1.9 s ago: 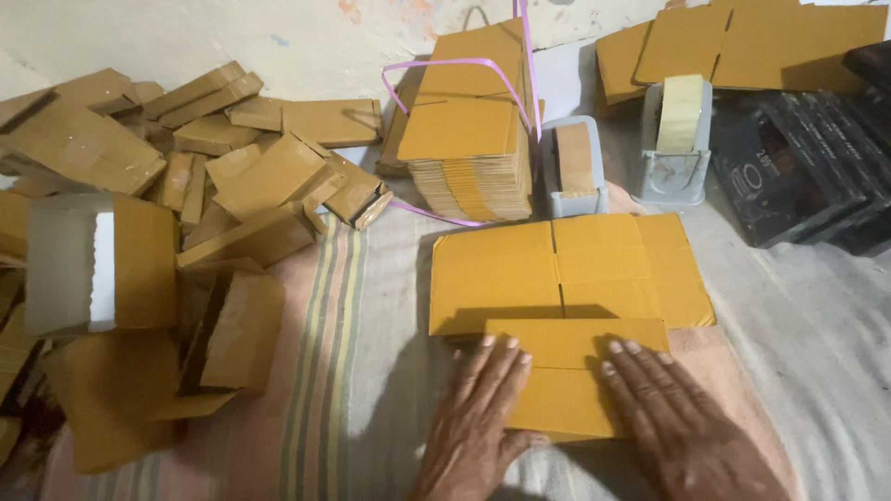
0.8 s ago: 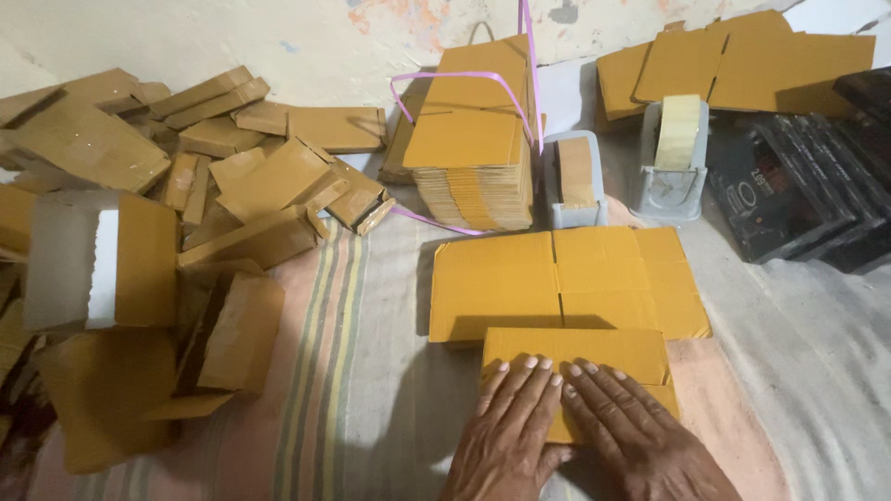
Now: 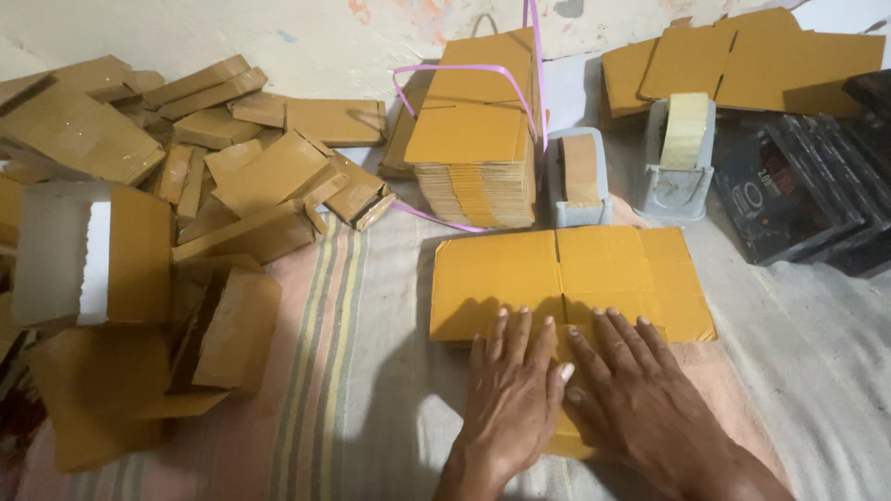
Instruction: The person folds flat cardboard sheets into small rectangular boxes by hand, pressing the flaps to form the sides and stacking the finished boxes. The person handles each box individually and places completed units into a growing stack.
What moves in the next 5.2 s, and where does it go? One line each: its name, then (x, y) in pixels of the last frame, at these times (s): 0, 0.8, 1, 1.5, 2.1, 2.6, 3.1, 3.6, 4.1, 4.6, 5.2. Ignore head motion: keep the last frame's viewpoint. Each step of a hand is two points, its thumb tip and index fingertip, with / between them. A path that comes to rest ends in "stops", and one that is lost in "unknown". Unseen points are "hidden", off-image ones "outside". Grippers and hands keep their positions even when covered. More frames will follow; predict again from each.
left hand: (558, 368)/(542, 327) (555, 341)/(542, 349) (561, 344)/(536, 341) (559, 348)/(538, 347) (563, 356)/(545, 312) (568, 375)/(550, 330) (573, 366)/(546, 323) (570, 366)/(548, 304) (564, 368)/(548, 320) (573, 372)/(555, 323) (571, 361)/(553, 325)
right hand: (576, 397)/(574, 328) (589, 371)/(586, 332) (583, 367)/(598, 347) (586, 375)/(591, 316) (581, 379)/(584, 319) (615, 388)/(599, 328) (598, 383)/(597, 330) (587, 383)/(588, 321) (606, 384)/(589, 323) (607, 385)/(595, 326) (588, 383)/(597, 325)

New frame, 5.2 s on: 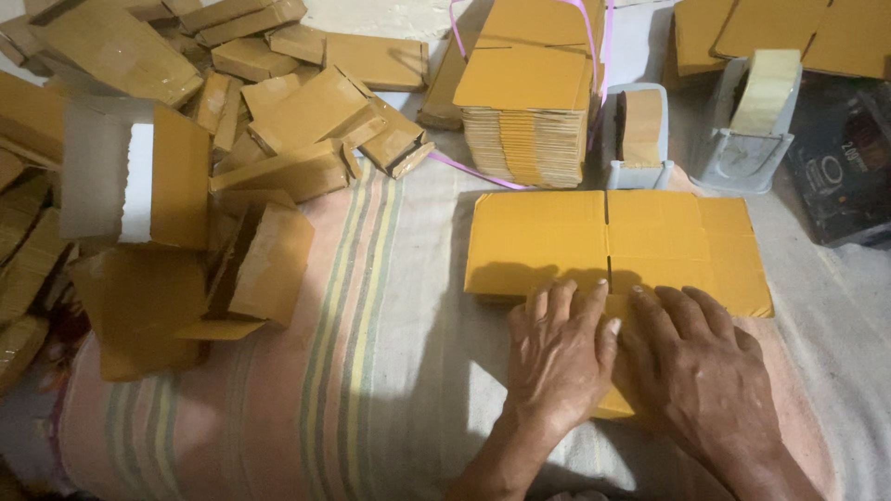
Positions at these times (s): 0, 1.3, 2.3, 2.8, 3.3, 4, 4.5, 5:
left hand: (612, 324)/(595, 287) (599, 323)/(582, 269) (635, 361)/(612, 318) (616, 371)/(586, 331) (602, 373)/(570, 333) (624, 404)/(572, 325) (608, 411)/(591, 331) (620, 406)/(608, 354)
right hand: (630, 348)/(646, 290) (664, 364)/(656, 324) (632, 346)/(635, 308) (648, 354)/(654, 316) unknown

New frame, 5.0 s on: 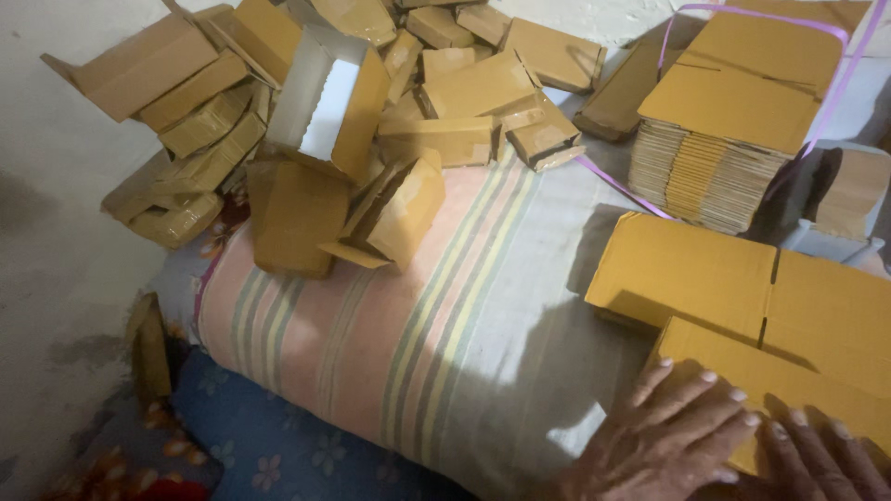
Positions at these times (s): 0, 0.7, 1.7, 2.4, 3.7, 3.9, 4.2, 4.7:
small yellow-brown cardboard box: (757, 415) (753, 412) (754, 420) (754, 428) (759, 431) (758, 432) (747, 428) (834, 475)
left hand: (731, 476)/(734, 417) (746, 386)/(749, 331) (737, 364)/(713, 358) (752, 371)/(716, 359) (740, 384)/(731, 366) (758, 390)/(727, 368) (741, 377)/(669, 300) (711, 411)/(692, 327)
right hand: (762, 439)/(782, 404) (750, 410)/(766, 355) (771, 410)/(785, 389) (786, 418)/(812, 413) (775, 430)/(789, 380) (779, 423)/(806, 369) (819, 454)/(877, 414) outside

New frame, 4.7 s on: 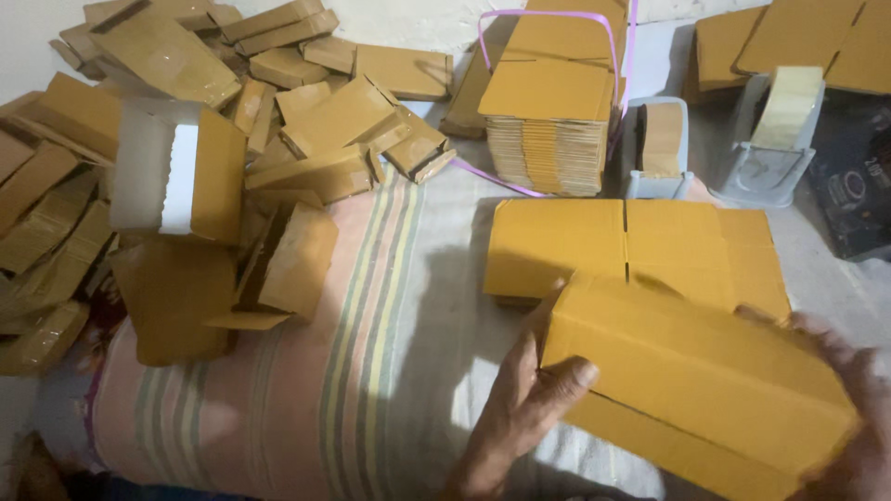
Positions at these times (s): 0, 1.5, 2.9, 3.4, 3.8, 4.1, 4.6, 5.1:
small yellow-brown cardboard box: (692, 383) (684, 353) (640, 378) (650, 385) (646, 383) (648, 373) (645, 380) (645, 383)
left hand: (579, 368)/(562, 293) (607, 406)/(574, 296) (545, 337)/(551, 315) (559, 322)/(575, 295) (589, 343)/(563, 302) (583, 339)/(562, 299) (578, 349)/(584, 326) (540, 351)/(584, 315)
right hand: (858, 353)/(781, 322) (719, 441)/(800, 319) (723, 360)/(721, 349) (722, 360)/(718, 345) (719, 346)/(720, 340) (712, 329)/(700, 318) (742, 371)/(700, 345) (738, 385)/(697, 362)

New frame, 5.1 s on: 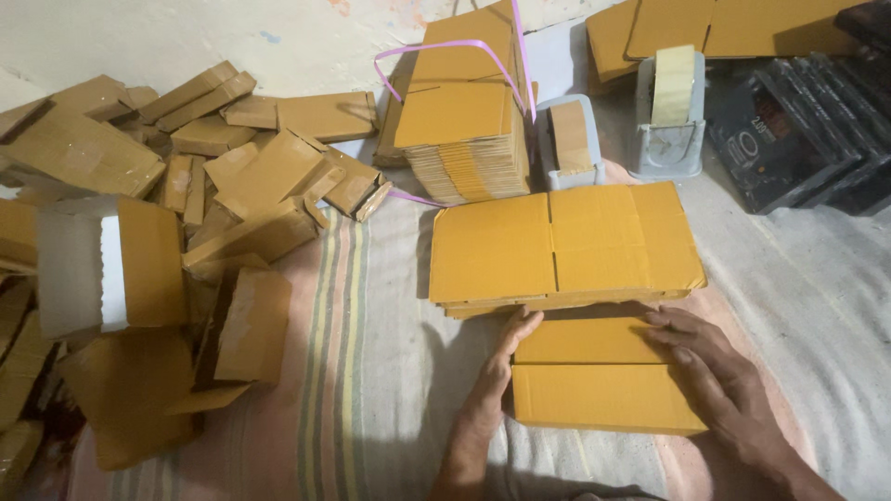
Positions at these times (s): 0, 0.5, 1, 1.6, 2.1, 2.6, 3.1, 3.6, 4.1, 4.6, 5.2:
small yellow-brown cardboard box: (601, 373) (604, 373) (603, 371) (599, 354) (599, 357) (602, 353) stops
left hand: (497, 365)/(536, 318) (528, 350)/(534, 314) (502, 349)/(507, 317) (526, 334)/(520, 301) (570, 342)/(535, 305) (666, 365)/(630, 305) (618, 407)/(565, 337) (662, 430)/(611, 340) (694, 417)/(624, 320) (615, 381)/(546, 312) (602, 337)/(585, 300)
right hand: (681, 357)/(646, 341) (617, 379)/(620, 315) (516, 374)/(516, 318) (594, 412)/(604, 302) (543, 418)/(522, 336) (632, 401)/(640, 320) (628, 412)/(661, 318) (657, 401)/(660, 319) (628, 409)/(658, 312) (622, 414)/(651, 312) (652, 381)/(647, 315)

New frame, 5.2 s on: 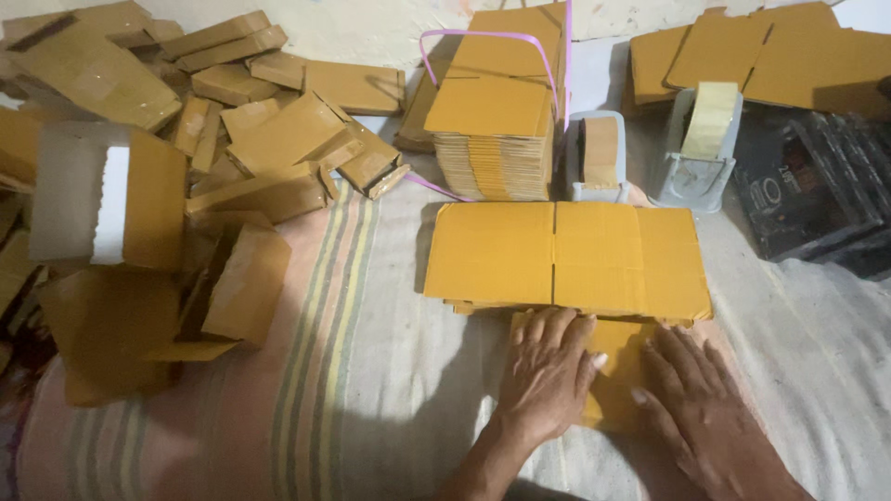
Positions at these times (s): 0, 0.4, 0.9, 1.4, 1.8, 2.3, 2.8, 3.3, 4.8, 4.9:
small yellow-brown cardboard box: (601, 373) (591, 369) (594, 370) (583, 374) (592, 376) (593, 374) (590, 375) (595, 371) (523, 364) (370, 413)
left hand: (599, 355)/(586, 316) (561, 331)/(554, 316) (560, 333)/(553, 311) (554, 330)/(542, 310) (583, 455)/(576, 349) (567, 433)/(554, 348) (567, 424)/(528, 341) (590, 373)/(568, 321) (479, 445)/(466, 367) (515, 381)/(516, 349)
right hand: (640, 406)/(646, 341) (584, 342)/(589, 313) (570, 346)/(575, 309) (592, 390)/(620, 312) (578, 435)/(607, 332) (590, 427)/(609, 339) (620, 420)/(647, 338) (610, 408)/(624, 342) (592, 377)/(594, 333) (504, 371)/(497, 322)

